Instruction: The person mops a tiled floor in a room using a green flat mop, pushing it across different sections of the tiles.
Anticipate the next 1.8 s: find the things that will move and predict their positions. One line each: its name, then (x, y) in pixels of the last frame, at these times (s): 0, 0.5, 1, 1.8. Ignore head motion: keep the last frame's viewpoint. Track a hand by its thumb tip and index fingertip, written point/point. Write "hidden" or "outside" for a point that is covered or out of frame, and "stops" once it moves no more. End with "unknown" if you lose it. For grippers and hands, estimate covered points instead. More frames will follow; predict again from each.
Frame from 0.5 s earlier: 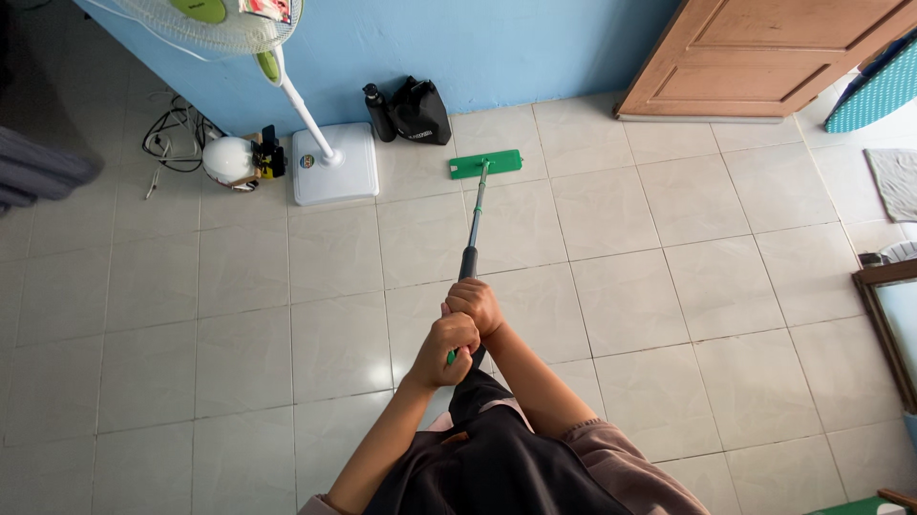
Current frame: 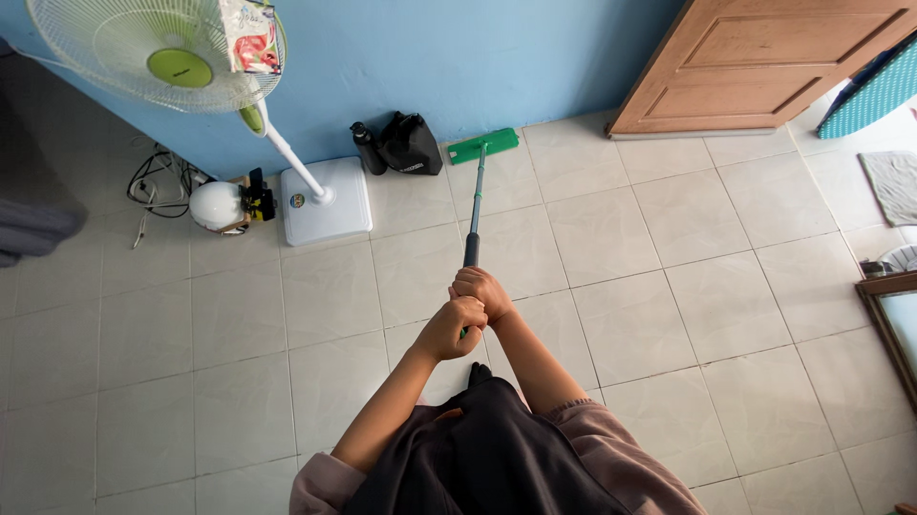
green flat mop: (477, 203) (454, 182) (439, 164) (429, 137)
left hand: (471, 330)/(473, 334) (428, 297)/(432, 300) (390, 269)/(393, 270) (347, 212)/(347, 213)
right hand: (450, 287)/(462, 296) (417, 255)/(431, 263) (389, 233)/(404, 234) (369, 183)/(385, 199)

